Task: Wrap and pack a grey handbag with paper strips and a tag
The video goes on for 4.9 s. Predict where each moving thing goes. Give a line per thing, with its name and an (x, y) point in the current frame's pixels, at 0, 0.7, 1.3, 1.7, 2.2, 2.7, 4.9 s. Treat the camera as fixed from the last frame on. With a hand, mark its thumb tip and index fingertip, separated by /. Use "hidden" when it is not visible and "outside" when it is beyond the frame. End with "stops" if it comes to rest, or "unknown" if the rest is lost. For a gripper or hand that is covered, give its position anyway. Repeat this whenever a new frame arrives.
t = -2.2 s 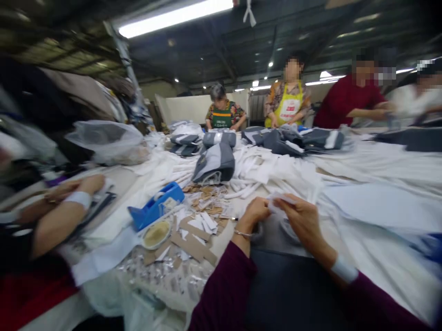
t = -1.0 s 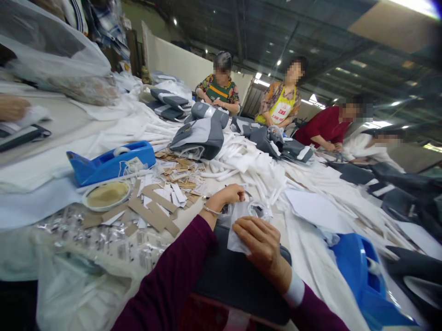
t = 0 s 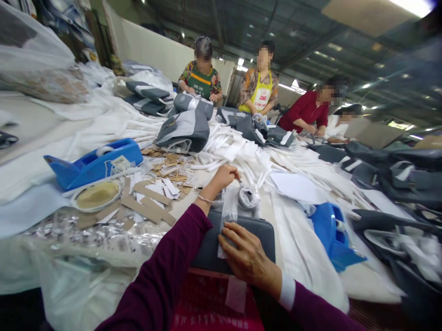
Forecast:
long white paper strip: (229, 213) (235, 238) (244, 250) (243, 252) (239, 249) (239, 228) (252, 241)
left hand: (231, 179)/(240, 182) (225, 249)/(240, 239) (228, 254)/(242, 241) (229, 254)/(241, 241) (225, 253)/(241, 241) (225, 256)/(238, 224) (223, 265)/(240, 259)
right hand: (226, 255)/(218, 241) (241, 289)/(233, 268) (241, 310)/(232, 302) (220, 313)/(216, 309) (230, 275)/(224, 275) (230, 240)/(229, 241) unknown

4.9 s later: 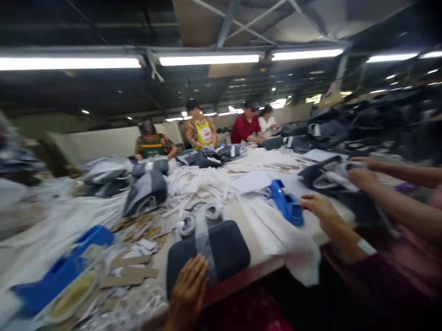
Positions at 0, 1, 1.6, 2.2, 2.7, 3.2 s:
long white paper strip: (204, 244) (198, 251) (199, 262) (204, 253) (199, 246) (199, 246)
left hand: (204, 281)/(212, 265) (205, 281)/(206, 262) (204, 281)/(207, 265) (206, 278)/(209, 261) (183, 260)/(175, 241) (172, 263)/(167, 247)

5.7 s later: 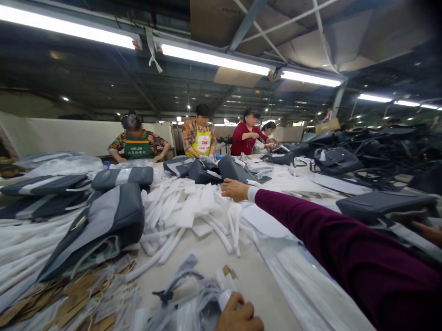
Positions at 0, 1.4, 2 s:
right hand: (232, 197)/(225, 197) outside/(257, 298) outside/(301, 327)

